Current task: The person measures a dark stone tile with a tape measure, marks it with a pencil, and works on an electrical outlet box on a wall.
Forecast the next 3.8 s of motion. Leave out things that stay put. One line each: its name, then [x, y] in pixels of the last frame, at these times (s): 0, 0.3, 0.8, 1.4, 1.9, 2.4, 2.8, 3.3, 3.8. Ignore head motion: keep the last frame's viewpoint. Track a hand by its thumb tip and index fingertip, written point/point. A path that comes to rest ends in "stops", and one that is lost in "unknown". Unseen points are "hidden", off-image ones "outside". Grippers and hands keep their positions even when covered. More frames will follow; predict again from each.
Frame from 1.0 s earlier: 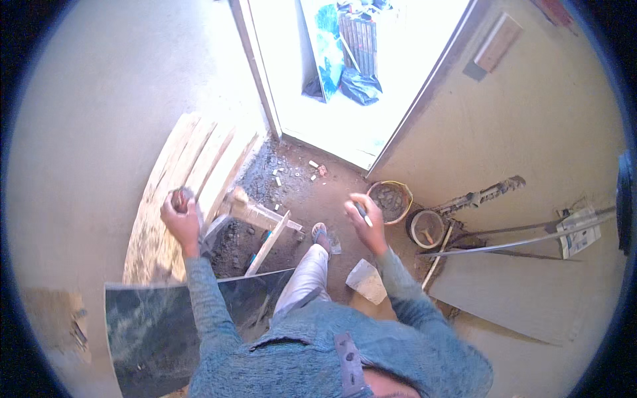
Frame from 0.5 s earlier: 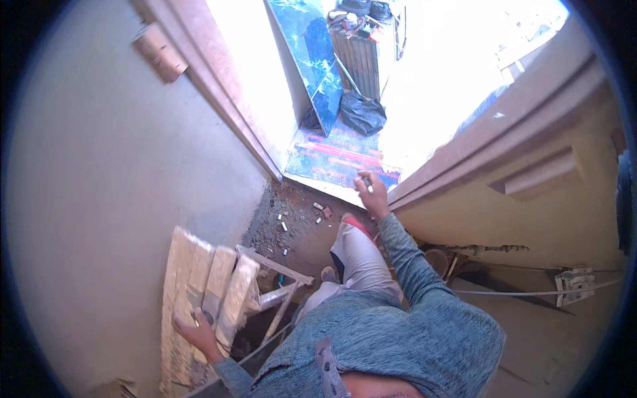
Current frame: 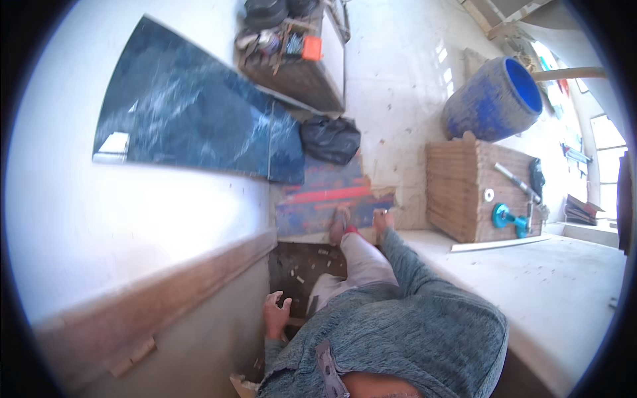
white-tipped pencil: [383, 212] [426, 168] [454, 60] [443, 2] outside outside outside outside outside
left hand: [287, 299]/[280, 292] [290, 208]/[282, 202] [368, 69]/[363, 70] outside outside outside outside outside outside
right hand: [377, 210]/[377, 213] [418, 162]/[415, 167] [445, 53]/[444, 60] outside/[439, 3] outside outside outside outside outside

